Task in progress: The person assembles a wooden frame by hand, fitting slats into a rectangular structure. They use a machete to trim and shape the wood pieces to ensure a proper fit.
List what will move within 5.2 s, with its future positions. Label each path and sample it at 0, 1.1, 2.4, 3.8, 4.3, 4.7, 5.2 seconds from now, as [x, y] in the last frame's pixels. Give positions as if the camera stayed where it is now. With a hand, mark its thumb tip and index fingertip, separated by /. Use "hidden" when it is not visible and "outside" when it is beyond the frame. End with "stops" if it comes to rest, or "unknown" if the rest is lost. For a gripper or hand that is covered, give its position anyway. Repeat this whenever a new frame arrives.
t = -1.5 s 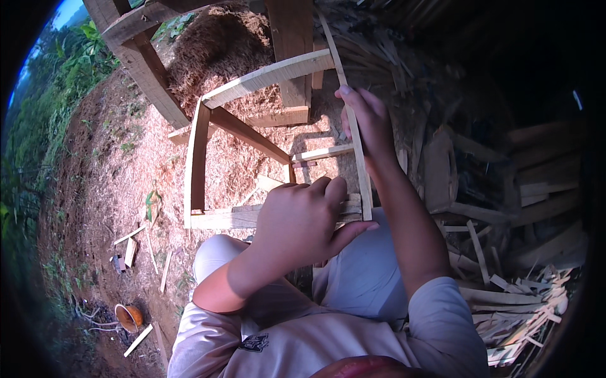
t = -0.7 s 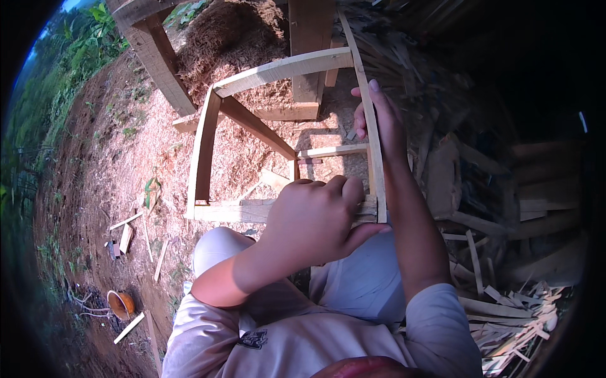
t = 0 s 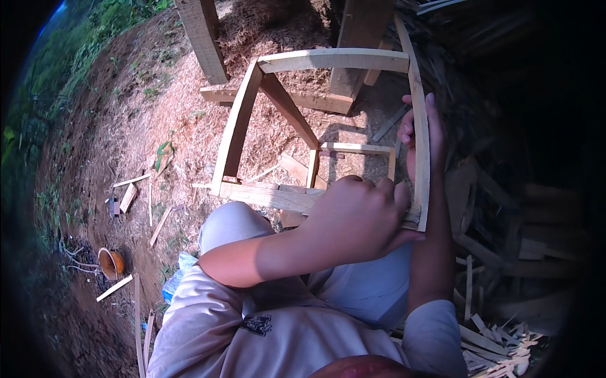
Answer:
long wooden slat: [420, 121] [415, 125] [382, 117] [385, 119] [416, 120] [483, 142] [483, 169]
left hand: [415, 237]/[382, 205] [410, 236]/[377, 203] [378, 217]/[351, 184] [390, 215]/[358, 185] [415, 215]/[384, 183] [445, 226]/[423, 185] [262, 95]/[282, 101]
right hand: [431, 96]/[406, 101] [423, 92]/[401, 98] [401, 80]/[383, 97] [397, 81]/[386, 94] [425, 92]/[409, 95] [470, 174]/[470, 165] [465, 201]/[466, 195]

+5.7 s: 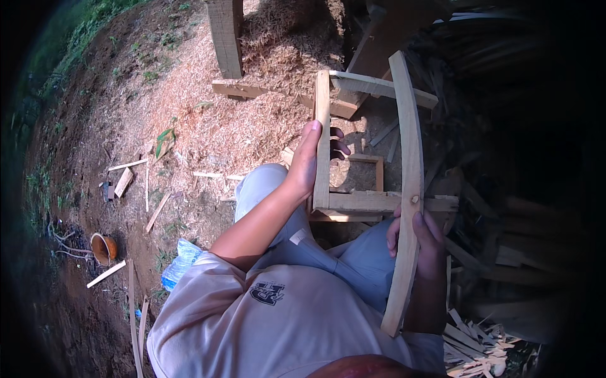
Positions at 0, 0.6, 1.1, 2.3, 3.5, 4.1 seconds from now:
long wooden slat: [412, 189] [314, 193] [294, 188] [283, 143] [284, 140] [280, 144]
left hand: [315, 120]/[334, 127] [285, 96]/[291, 89] [289, 66]/[298, 58] [310, 92]/[304, 86] [303, 90]/[297, 76] [306, 91]/[298, 80]
right hand: [419, 210]/[398, 211] [309, 196]/[301, 210] [293, 252]/[288, 246] [304, 237]/[323, 191] [302, 227]/[319, 210] [300, 226]/[321, 208]

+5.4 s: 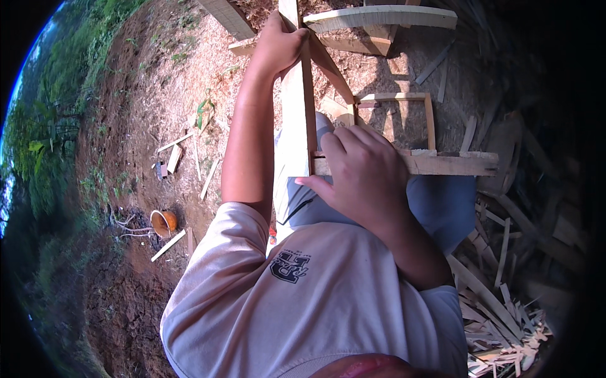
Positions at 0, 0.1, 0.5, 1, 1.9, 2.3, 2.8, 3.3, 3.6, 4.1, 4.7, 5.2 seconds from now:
long wooden slat: [297, 85] [297, 85] [295, 81] [283, 84] [241, 47] [238, 40] [246, 42] [252, 45] [245, 51] [276, 51] [289, 59] [293, 63]
left hand: [306, 28]/[296, 26] [308, 28]/[297, 22] [306, 29]/[295, 25] [300, 31]/[294, 21] [259, 23]/[256, 23] [267, 19]/[258, 20] [272, 20]/[260, 23] [277, 33]/[261, 36] [274, 33]/[257, 38] [289, 42]/[271, 45] [303, 44]/[277, 45] [310, 58]/[285, 61]
right hand: [308, 179]/[331, 152] [308, 179]/[331, 153] [308, 177]/[330, 152] [304, 178]/[325, 152] [287, 149]/[299, 136] [285, 157]/[291, 152] [289, 163]/[296, 159] [289, 158]/[297, 154] [282, 151]/[291, 147] [297, 166]/[290, 137] [302, 176]/[295, 142] [308, 184]/[289, 145]

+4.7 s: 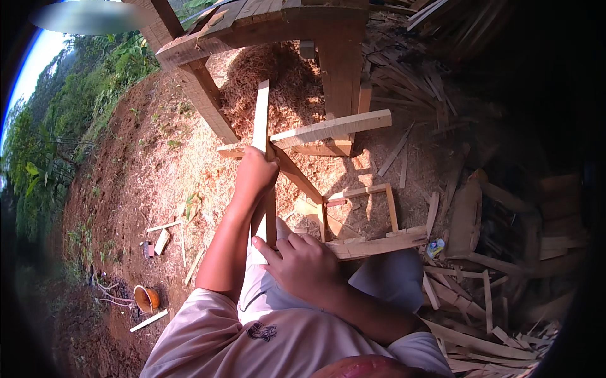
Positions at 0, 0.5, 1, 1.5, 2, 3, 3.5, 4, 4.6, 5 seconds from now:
long wooden slat: [262, 170] [266, 172] [276, 174] [267, 171] [274, 172] [269, 181] [267, 179] [274, 182] [280, 182] [282, 180]
hand saw: hidden hidden hidden hidden hidden [581, 161] [398, 121] [353, 123] [365, 114] [282, 61]
left hand: [273, 157]/[254, 157] [280, 169]/[260, 170] [284, 172]/[269, 178] [278, 174]/[262, 179] [287, 175]/[269, 181] [279, 178]/[266, 187] [278, 177]/[264, 187] [284, 179]/[270, 186] [289, 179]/[274, 185] [291, 180]/[275, 185]
right hand: [267, 267]/[262, 241] [274, 274]/[259, 243] [344, 60]/[340, 34] outside outside unknown

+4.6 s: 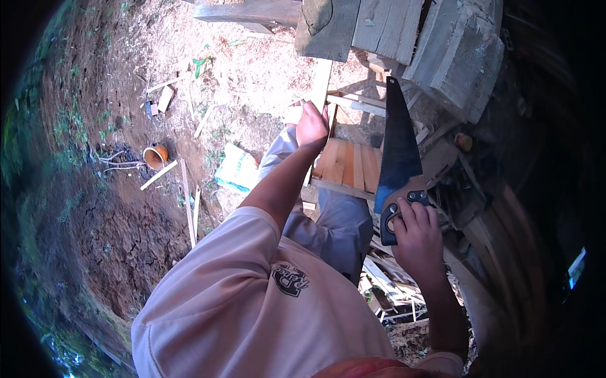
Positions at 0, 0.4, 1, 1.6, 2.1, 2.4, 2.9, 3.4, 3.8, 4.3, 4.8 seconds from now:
long wooden slat: [317, 109] [318, 107] [310, 111] [312, 105] [314, 105] [318, 105] [318, 106] [314, 107] [307, 110] [287, 97] [331, 123]
hand saw: [400, 165] [376, 131] [362, 118] [346, 107] [346, 109] [347, 112] [351, 116] [421, 217] [402, 265] [392, 269] [400, 293]
left hand: [326, 110]/[311, 109] [327, 111]/[312, 109] [321, 107]/[306, 107] [320, 108]/[306, 108] [324, 109]/[308, 108] [327, 109]/[311, 106] [327, 111]/[312, 109] [322, 109]/[308, 108] [313, 102]/[307, 105] [286, 89]/[279, 100] [306, 98]/[293, 93]
right hand: [401, 238]/[401, 224] [386, 181]/[394, 165] [364, 147]/[383, 142] [352, 129]/[368, 122] [352, 132]/[365, 126] [351, 136]/[367, 130] [353, 145]/[371, 136] [415, 293]/[437, 299] [386, 326]/[398, 335] [375, 298]/[384, 304] [392, 301]/[392, 304]

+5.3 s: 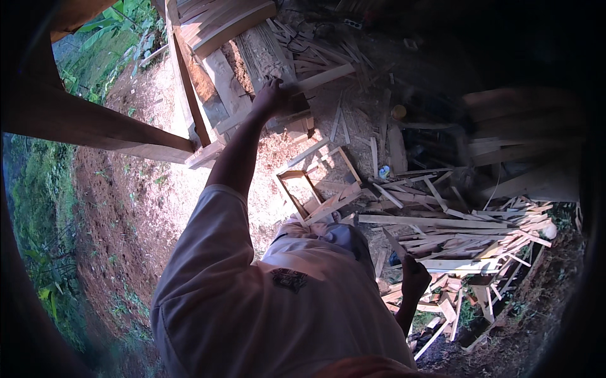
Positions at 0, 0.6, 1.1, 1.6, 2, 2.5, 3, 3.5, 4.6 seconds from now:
hand saw: [401, 251] [433, 244] [367, 182] [374, 170] [384, 179] [370, 160] [339, 133] [330, 123] [325, 112]
left hand: [288, 93]/[280, 83] [304, 134]/[301, 135] [364, 205]/[365, 207] [364, 205]/[368, 197] [293, 108]/[282, 91] [290, 99]/[287, 89] [284, 80]/[276, 76] [285, 76]/[270, 74] [289, 82]/[280, 76]
right hand: [406, 259]/[411, 267] [430, 260]/[434, 264] [361, 229]/[374, 211] [394, 209]/[391, 202] [391, 225]/[393, 224] [390, 218]/[389, 231] [359, 177]/[362, 183] [353, 171]/[358, 175] [348, 155]/[357, 164]

